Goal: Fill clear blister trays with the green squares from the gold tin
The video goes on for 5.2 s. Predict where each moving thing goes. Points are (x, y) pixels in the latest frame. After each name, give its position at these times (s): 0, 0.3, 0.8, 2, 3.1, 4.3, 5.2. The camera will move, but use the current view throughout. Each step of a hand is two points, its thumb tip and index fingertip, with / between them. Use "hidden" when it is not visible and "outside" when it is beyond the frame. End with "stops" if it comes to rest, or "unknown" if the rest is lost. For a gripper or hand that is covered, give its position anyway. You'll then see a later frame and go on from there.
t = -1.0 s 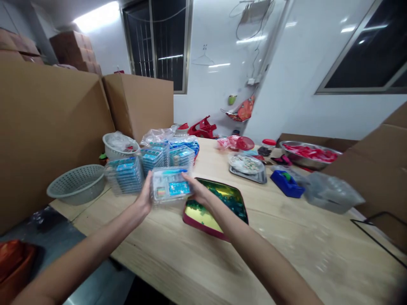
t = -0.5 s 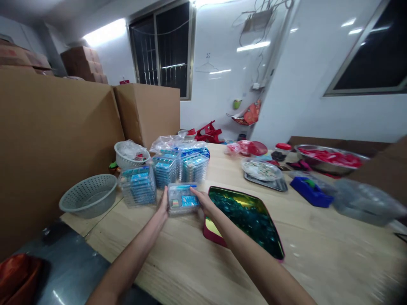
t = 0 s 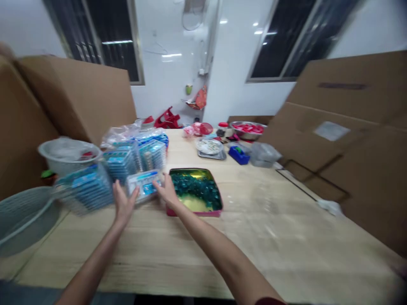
clear blister tray: hidden (251, 259) (258, 265) (184, 250) (182, 255) (182, 253) (184, 259)
left hand: (138, 186)/(118, 179) (143, 191)/(135, 175) (144, 193)/(138, 173) (193, 290)/(196, 248) (189, 292)/(191, 252) (184, 239)/(186, 237) (184, 235)/(187, 238)
right hand: (153, 182)/(159, 173) (189, 234)/(190, 221) (253, 242)/(248, 246) (194, 191)/(191, 188) (186, 233)/(178, 235) (193, 192)/(191, 194) (193, 238)/(191, 242)

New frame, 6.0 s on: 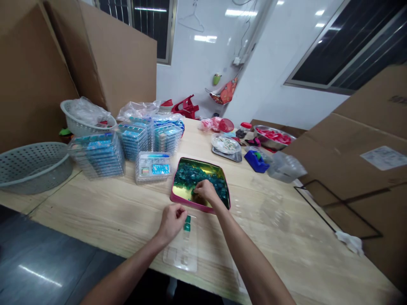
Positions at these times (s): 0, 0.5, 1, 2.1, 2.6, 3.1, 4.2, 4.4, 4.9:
green square: hidden (188, 220) (191, 239) stops
green square: hidden hidden hidden hidden hidden (199, 204) (187, 246) stops
left hand: (187, 213)/(186, 217) (191, 215)/(188, 214) (187, 234)/(190, 239) (182, 212)/(184, 217) (184, 200)/(187, 199) (190, 208)/(190, 209) (184, 238)/(188, 247) (183, 235)/(185, 242) (193, 251)/(194, 250)
right hand: (197, 191)/(195, 191) (190, 220)/(192, 219) (196, 230)/(194, 234) (197, 199)/(195, 198) (200, 201)/(195, 199) (200, 204)/(201, 201) (198, 199)/(189, 198) (195, 193)/(188, 193) (194, 253)/(193, 250)

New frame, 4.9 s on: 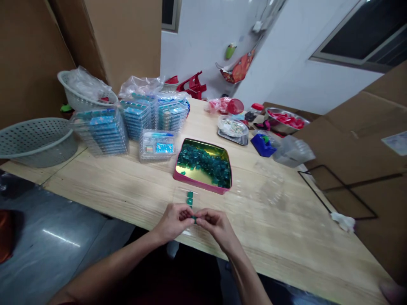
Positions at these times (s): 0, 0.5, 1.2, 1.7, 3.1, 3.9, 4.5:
clear blister tray: (186, 208) (186, 208) (186, 208) (187, 204) (160, 138) (144, 145) hidden
blister pack with blue contents: hidden hidden hidden hidden (163, 145) (148, 151) hidden
green square: hidden hidden (189, 170) (209, 208) hidden hidden (207, 206)
left hand: (194, 219)/(195, 219) (185, 224)/(187, 229) (182, 197)/(184, 197) (197, 236)/(195, 211) (147, 133)/(147, 128) (122, 143)/(123, 137) unknown
right hand: (195, 221)/(195, 219) (195, 220)/(192, 224) (190, 174)/(190, 173) (211, 208)/(212, 211) (175, 131)/(175, 136) (156, 136)/(159, 142) (179, 199)/(178, 195)

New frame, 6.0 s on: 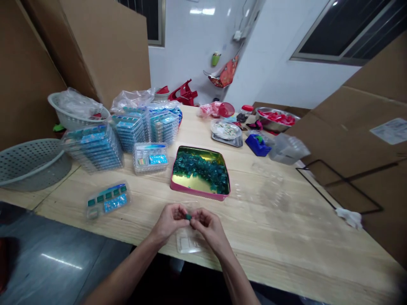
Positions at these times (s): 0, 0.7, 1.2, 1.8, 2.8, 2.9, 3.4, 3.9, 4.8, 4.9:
green square: (188, 218) (192, 201) (190, 204) stops
green square: hidden hidden hidden hidden hidden hidden (199, 203) (190, 209) (188, 212) (188, 212)
green square: hidden hidden hidden hidden hidden hidden hidden hidden (218, 182) (211, 188)
left hand: (190, 223)/(187, 215) (188, 200)/(191, 204) (184, 208)/(189, 204) (187, 205)/(191, 204) (190, 206)/(192, 205) (190, 205)/(191, 204) (187, 200)/(191, 204) (187, 208)/(190, 211) (186, 205)/(188, 212) (184, 207)/(187, 212)
right hand: (190, 220)/(192, 218) (196, 199)/(191, 201) (193, 205)/(191, 204) (196, 205)/(193, 204) (213, 187)/(210, 187) (217, 185)/(215, 185) (201, 203)/(202, 200) (192, 211)/(191, 214) (221, 185)/(216, 182) (213, 192)/(210, 188)

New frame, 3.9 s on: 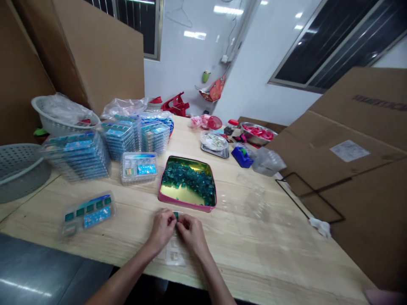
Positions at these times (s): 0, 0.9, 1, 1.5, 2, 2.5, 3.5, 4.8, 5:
green square: hidden (205, 194) (198, 200) (174, 232) (172, 234) stops
left hand: (174, 220)/(177, 223) (173, 218)/(175, 224) (170, 219)/(173, 225) (174, 233)/(177, 233) (173, 237)/(177, 236) (165, 236)/(173, 236) (177, 242)/(179, 231) (167, 231)/(174, 231) (165, 233)/(173, 231)
right hand: (179, 223)/(178, 226) (208, 196)/(203, 193) (200, 203)/(197, 200) (181, 235)/(176, 235) (213, 190)/(208, 185) (181, 242)/(178, 243) (214, 195)/(213, 196) (175, 254)/(171, 256) (174, 258)/(169, 262)

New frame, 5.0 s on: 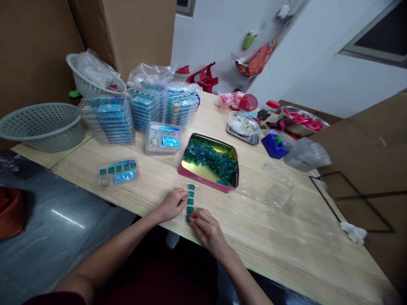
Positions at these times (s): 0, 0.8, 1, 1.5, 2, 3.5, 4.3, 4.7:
clear blister tray: (187, 204) (172, 212) (165, 197) (166, 135) (161, 133) hidden (117, 163) (117, 163)
clear blister tray: hidden hidden hidden hidden hidden hidden (195, 210) (188, 198)
clear blister tray: hidden hidden hidden hidden hidden hidden (244, 227) (213, 215)
blister pack with blue contents: hidden hidden hidden (168, 140) (163, 138) hidden (121, 165) (121, 165)
green square: (191, 187) (176, 196) hidden hidden hidden hidden hidden hidden
green square: (191, 194) (176, 202) hidden hidden hidden hidden hidden hidden
left hand: (184, 202)/(192, 201) (171, 231)/(181, 219) (148, 201)/(157, 190) (152, 131)/(152, 130) (144, 132)/(146, 133) unknown

